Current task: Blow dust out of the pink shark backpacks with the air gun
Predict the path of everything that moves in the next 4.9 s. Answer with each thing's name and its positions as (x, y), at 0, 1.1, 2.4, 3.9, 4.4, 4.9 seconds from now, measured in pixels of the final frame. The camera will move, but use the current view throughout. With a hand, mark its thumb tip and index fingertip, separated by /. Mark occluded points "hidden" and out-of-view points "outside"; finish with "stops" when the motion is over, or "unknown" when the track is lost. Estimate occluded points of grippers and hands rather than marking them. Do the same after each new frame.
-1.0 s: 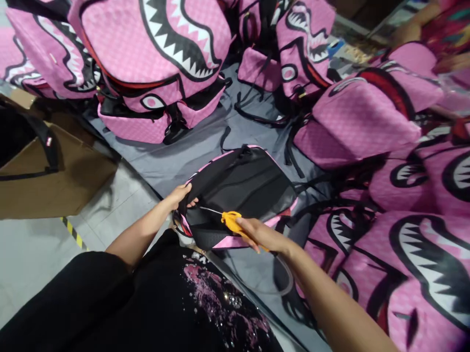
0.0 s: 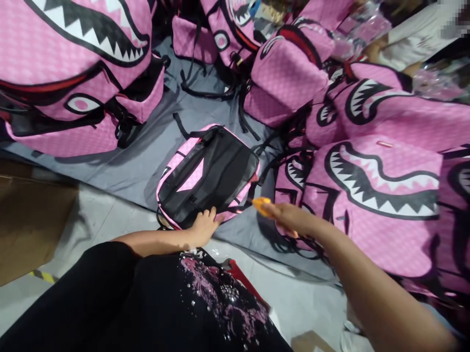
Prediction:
orange air gun: hidden (225, 251) (222, 226) (211, 250) (208, 260) (216, 264)
pink shark backpack: (209, 179) (214, 180) (212, 169) (254, 162) (223, 185) (233, 168)
left hand: (212, 232)/(225, 213) (180, 182)/(177, 182) (176, 175)/(187, 183) (229, 191)/(229, 185) (209, 244)/(218, 213) (246, 200)/(238, 200)

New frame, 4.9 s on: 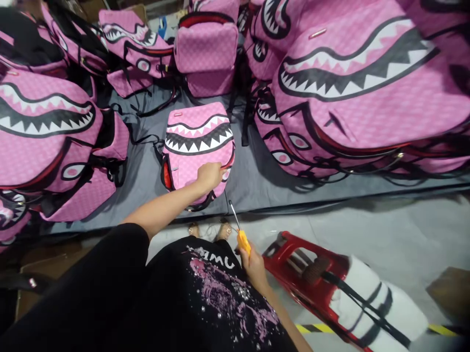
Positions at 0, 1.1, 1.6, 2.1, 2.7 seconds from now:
orange air gun: (244, 242) (252, 198) hidden hidden (230, 175)
pink shark backpack: (198, 152) (215, 154) (203, 149) (190, 150) (193, 149)
left hand: (225, 169)/(222, 173) (217, 124)/(210, 130) (224, 127)/(218, 136) (200, 124)/(194, 135) (209, 124)/(203, 135)
right hand: (244, 247)/(240, 240) (258, 202)/(251, 207) unknown

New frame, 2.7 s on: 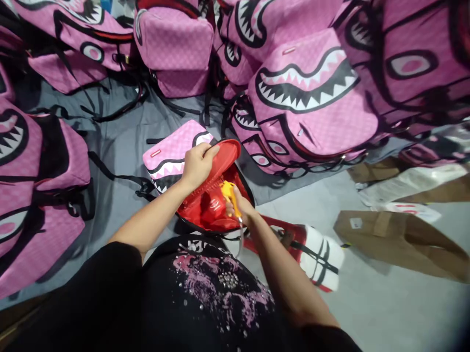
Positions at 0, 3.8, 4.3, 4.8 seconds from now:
orange air gun: (229, 193) hidden hidden (257, 176)
pink shark backpack: (197, 176) hidden hidden (316, 88)
pink shark backpack: (16, 161) (16, 161) outside (170, 180)
left hand: (214, 147)/(207, 160) (102, 211)/(56, 216) outside (114, 185)/(122, 191)

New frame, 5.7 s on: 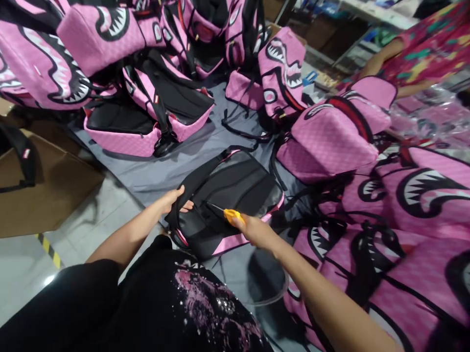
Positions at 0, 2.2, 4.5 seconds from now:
orange air gun: hidden (228, 284) (195, 269)
pink shark backpack: (228, 202) hidden (239, 199)

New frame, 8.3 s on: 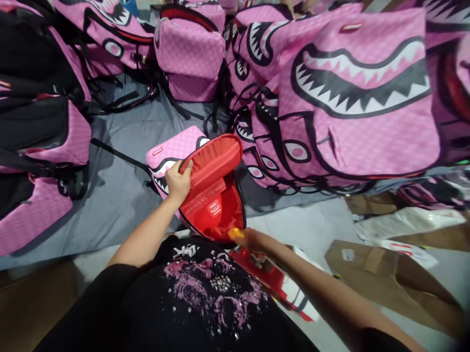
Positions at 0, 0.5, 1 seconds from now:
orange air gun: (236, 235) (232, 217) (215, 206)
pink shark backpack: (200, 184) (217, 184) (223, 179)
left hand: (191, 161)/(183, 177) (208, 161)/(192, 173) (218, 165)/(197, 172)
right hand: (237, 231)/(243, 236) (227, 206)/(220, 212) (218, 198)/(211, 207)

